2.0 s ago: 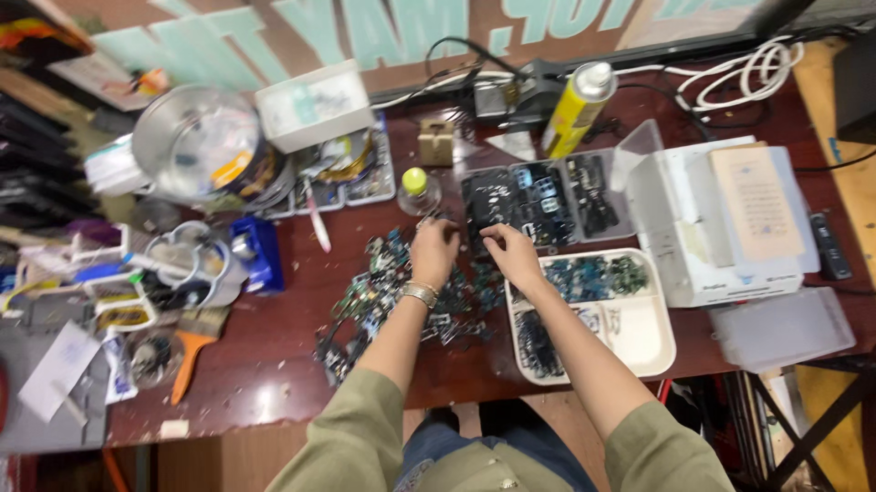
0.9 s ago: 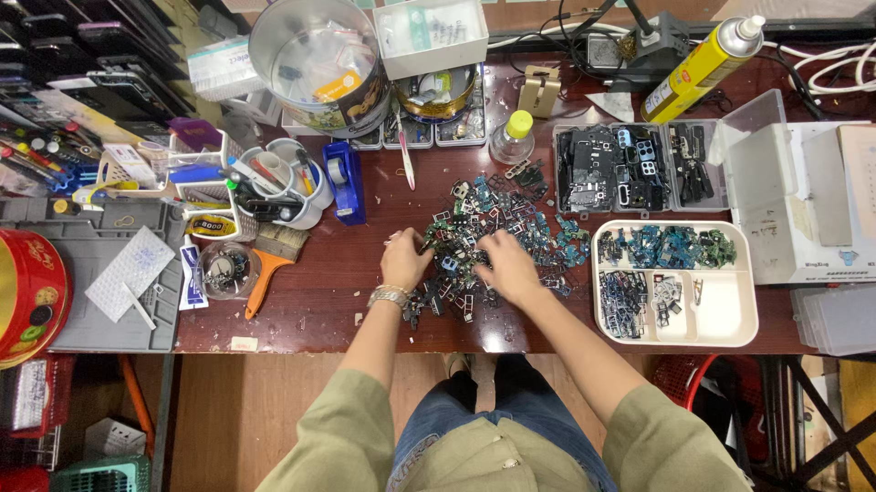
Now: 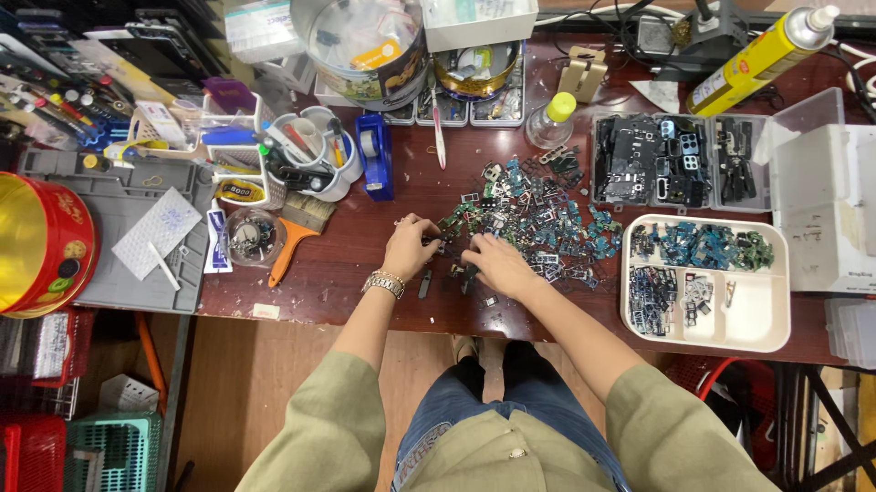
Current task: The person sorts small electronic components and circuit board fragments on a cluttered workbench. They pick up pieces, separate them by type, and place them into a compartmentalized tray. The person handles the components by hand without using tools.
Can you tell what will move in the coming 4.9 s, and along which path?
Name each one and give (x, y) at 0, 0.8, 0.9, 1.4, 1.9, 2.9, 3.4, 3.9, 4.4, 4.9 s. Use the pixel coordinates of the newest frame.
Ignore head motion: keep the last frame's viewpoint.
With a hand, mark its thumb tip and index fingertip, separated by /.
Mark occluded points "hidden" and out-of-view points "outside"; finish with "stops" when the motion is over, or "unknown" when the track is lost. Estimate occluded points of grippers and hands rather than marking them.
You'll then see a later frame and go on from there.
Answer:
long black flat component: hidden hidden (487, 225) (491, 212) (573, 193) (680, 202) (752, 190) hidden hidden hidden
left hand: (438, 244)/(435, 236) (459, 219)/(462, 211) (460, 218)/(462, 209) (475, 227)/(474, 221) (564, 200)/(563, 195) (680, 187)/(673, 185) (718, 199)/(711, 193) (574, 192)/(581, 193) (458, 227)/(457, 220) (467, 237)/(464, 231)
right hand: (480, 278)/(467, 263) (502, 222)/(495, 221) (499, 223)/(493, 219) (507, 218)/(500, 214) (599, 209)/(586, 199) (700, 207)/(696, 204) (753, 188)/(766, 183) (599, 197)/(594, 192) (506, 234)/(506, 225) (493, 239)/(493, 228)

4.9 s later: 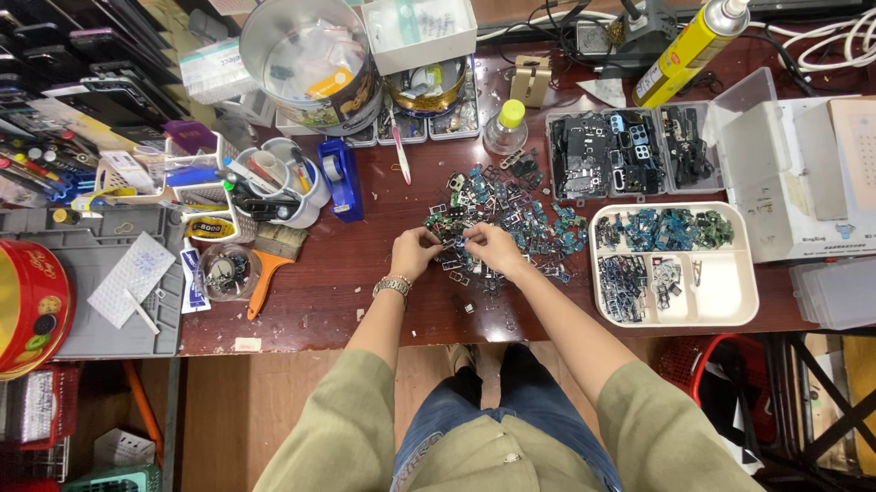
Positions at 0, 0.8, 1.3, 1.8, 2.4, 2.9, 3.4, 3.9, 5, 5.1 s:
small silver rectangular frame: hidden (480, 238) (491, 227) (548, 232) (611, 269) hidden hidden hidden hidden hidden
left hand: (441, 248)/(437, 243) (442, 259)/(437, 250) (478, 229)/(477, 225) (536, 231)/(533, 228) (584, 254)/(589, 252) (591, 235)/(591, 238) (589, 207)/(583, 206) (567, 198)/(564, 198) (414, 239)/(411, 234) (413, 236)/(410, 232)
right hand: (466, 247)/(465, 237) (481, 232)/(477, 233) (496, 229)/(493, 228) (556, 234)/(552, 229) (612, 274)/(617, 259) (606, 234)/(601, 229) (593, 188)/(592, 190) (592, 163)/(602, 164) (473, 231)/(475, 231) (470, 230)/(471, 229)

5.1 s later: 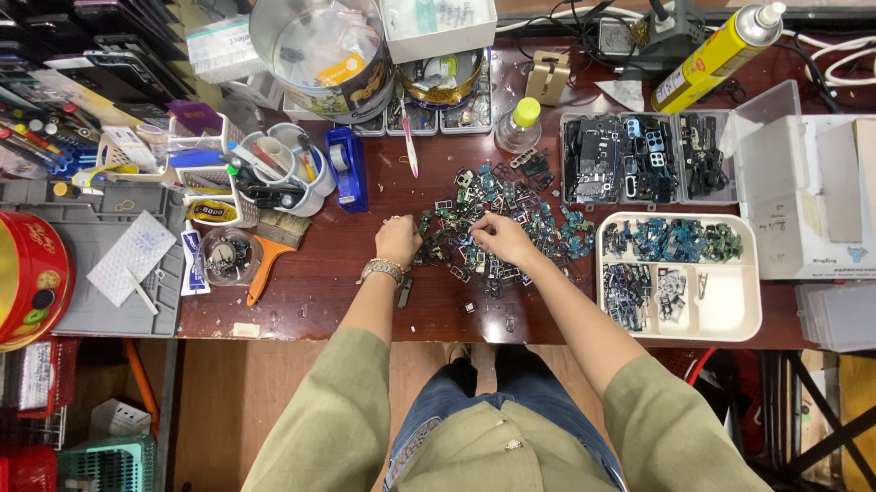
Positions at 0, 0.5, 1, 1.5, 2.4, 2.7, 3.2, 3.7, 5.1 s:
small dark camera bracket: hidden (445, 215) (463, 232) (503, 210) (627, 178) (663, 174) (640, 181) hidden hidden
left hand: (416, 235)/(413, 231) (433, 212)/(436, 212) (426, 235)/(421, 235) (493, 208)/(496, 213) (614, 160)/(607, 159) (670, 168)/(666, 164) (640, 166)/(634, 168) (596, 173)/(596, 171) (566, 174)/(570, 173)
right hand: (474, 233)/(475, 232) (449, 231)/(447, 228) (467, 229)/(466, 227) (514, 202)/(511, 204) (633, 171)/(630, 171) (667, 173)/(663, 175) (650, 172)/(651, 166) (608, 176)/(618, 178) (595, 173)/(596, 171)

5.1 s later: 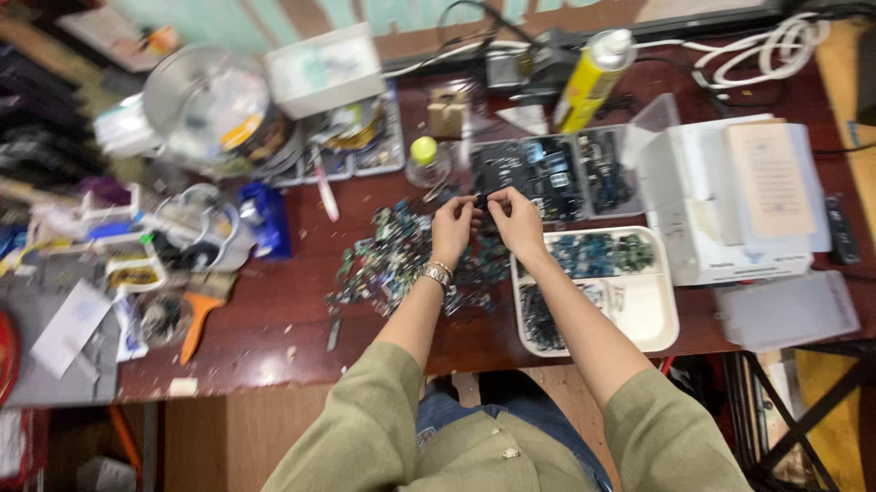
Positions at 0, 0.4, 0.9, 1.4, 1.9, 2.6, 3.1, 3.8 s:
small black component: hidden hidden (357, 289) (394, 270) (386, 265) (491, 233) (615, 186) hidden
left hand: (470, 205)/(476, 202) (350, 251)/(354, 248) (350, 297)/(344, 287) (354, 295)/(347, 290) (376, 266)/(375, 260) (484, 234)/(480, 228) (594, 200)/(594, 186) (581, 180)/(584, 179)
right hand: (491, 203)/(494, 199) (407, 249)/(408, 245) (371, 299)/(364, 279) (385, 282)/(386, 274) (394, 264)/(389, 256) (496, 238)/(495, 232) (616, 189)/(621, 184) (592, 174)/(592, 169)

